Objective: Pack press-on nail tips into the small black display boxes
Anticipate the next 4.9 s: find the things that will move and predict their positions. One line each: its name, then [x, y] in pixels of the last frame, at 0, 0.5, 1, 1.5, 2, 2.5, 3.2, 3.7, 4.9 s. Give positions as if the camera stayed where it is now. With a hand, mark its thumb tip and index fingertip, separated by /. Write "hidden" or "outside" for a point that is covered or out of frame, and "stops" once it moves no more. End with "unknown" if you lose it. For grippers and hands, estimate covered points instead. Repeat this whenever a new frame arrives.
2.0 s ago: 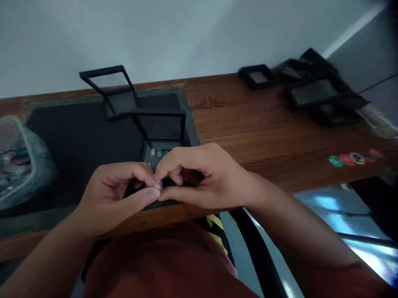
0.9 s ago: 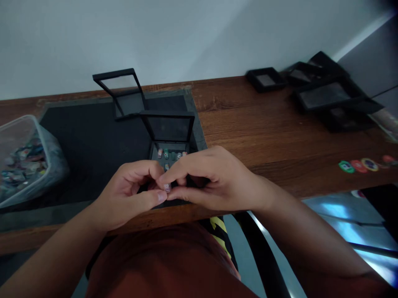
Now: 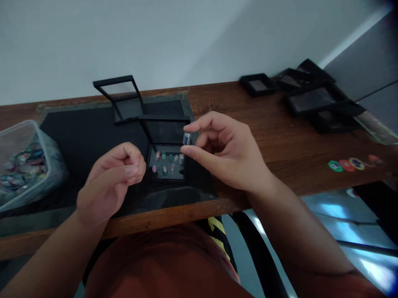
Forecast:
left hand: [140, 166]/[137, 169] [133, 168]/[125, 163] [142, 168]/[136, 170] [141, 165]/[142, 167] [147, 169]/[150, 167] [150, 169]/[154, 170] [153, 170]/[154, 171] [151, 171]/[153, 167] [150, 168]/[149, 168]
right hand: [180, 151]/[185, 135] [178, 182]/[177, 171] [181, 181]/[179, 170] [185, 180]/[178, 171] stops

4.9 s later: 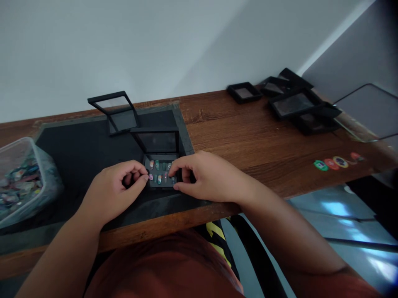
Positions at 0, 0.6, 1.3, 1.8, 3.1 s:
right hand: [179, 186]/[171, 178] [178, 183]/[173, 176] [180, 178]/[178, 166] [179, 175]/[178, 168] [178, 182]/[180, 172]

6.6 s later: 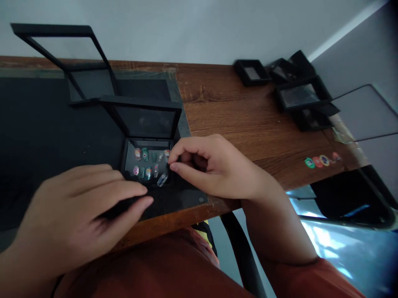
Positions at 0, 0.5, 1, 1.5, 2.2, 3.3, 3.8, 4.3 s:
glossy gray nail tip: [162, 180] [162, 180] [167, 179] [164, 182] [161, 185] [146, 187] [152, 194] [153, 198]
right hand: [176, 167]/[173, 170] [180, 152]/[177, 152] [180, 181]/[168, 178] [171, 190]/[166, 188] [165, 185]/[161, 182] [158, 207]/[161, 194] [155, 231]/[170, 212] [155, 221]/[150, 191]

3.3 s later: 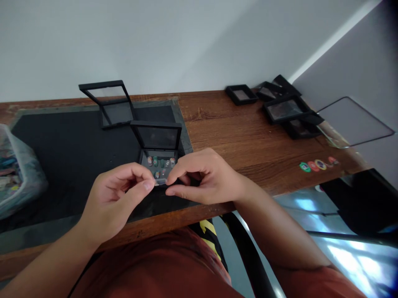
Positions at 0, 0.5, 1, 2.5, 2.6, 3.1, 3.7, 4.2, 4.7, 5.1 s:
black display box with nail tips: [159, 154] [159, 154] [159, 154] [159, 154] [159, 154] [159, 154] [159, 154] [156, 153] [156, 157] [156, 166]
glossy gray nail tip: [158, 183] [162, 188] [164, 190] [171, 177] [171, 176] [171, 176] hidden hidden hidden hidden
left hand: [152, 178]/[153, 188] [158, 179]/[158, 189] [161, 182]/[157, 193] [111, 155]/[113, 163] [111, 155]/[114, 162] [113, 156]/[118, 162] [125, 159]/[125, 156] [156, 176]/[125, 137] [157, 182]/[133, 137] [158, 186]/[137, 143]
right hand: [167, 196]/[169, 187] [166, 212]/[176, 201] [165, 204]/[162, 185] [174, 184]/[171, 173] [174, 184]/[171, 173] [171, 183]/[170, 174] [166, 178]/[167, 157] [181, 114]/[176, 126] [174, 123]/[172, 139] [170, 150]/[175, 155]

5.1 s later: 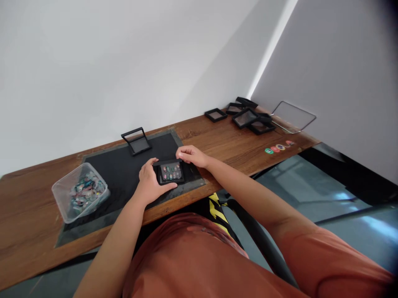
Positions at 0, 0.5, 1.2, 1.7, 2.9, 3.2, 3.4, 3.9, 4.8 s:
black display box with nail tips: [170, 171] [172, 176] [172, 176] [172, 176] [173, 176] [171, 175] [162, 168] [161, 167] [166, 172]
left hand: [174, 184]/[157, 160] [174, 185]/[163, 162] [175, 185]/[165, 166] [176, 185]/[165, 165] [176, 187]/[165, 165] [175, 186]/[164, 163] [169, 178]/[153, 160] [166, 174]/[148, 159] [170, 179]/[154, 158]
right hand: [176, 156]/[180, 161] [174, 165]/[182, 172] [173, 166]/[182, 172] [173, 166]/[182, 173] [175, 159]/[180, 159] [175, 154]/[179, 157] [175, 154]/[176, 155] [174, 170]/[171, 156] [174, 182]/[165, 155]

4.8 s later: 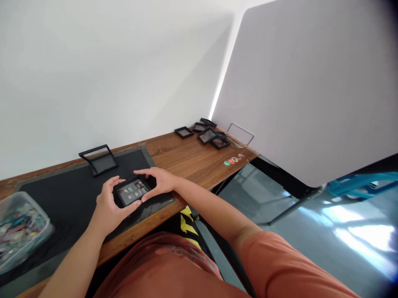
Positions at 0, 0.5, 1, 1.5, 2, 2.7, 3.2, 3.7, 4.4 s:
black display box with nail tips: [132, 192] [87, 190] outside outside outside outside stops
empty black display box: [100, 160] [100, 160] [100, 160] [100, 160] [100, 160] [104, 167] [119, 164] [119, 166] [129, 179]
shiny pale pink nail tip: hidden hidden hidden hidden hidden hidden hidden [19, 220] [126, 180]
left hand: [138, 199]/[119, 177] [98, 201]/[55, 180] outside outside outside outside [23, 229]/[26, 220] [18, 220]/[16, 220] [126, 178]/[130, 177]
right hand: [143, 201]/[133, 173] [145, 191]/[138, 171] [142, 181]/[139, 176] [141, 178]/[139, 177] [110, 157]/[109, 140] [108, 152]/[108, 153] [124, 152]/[122, 152] [122, 151]/[121, 152] [125, 169]/[123, 169]

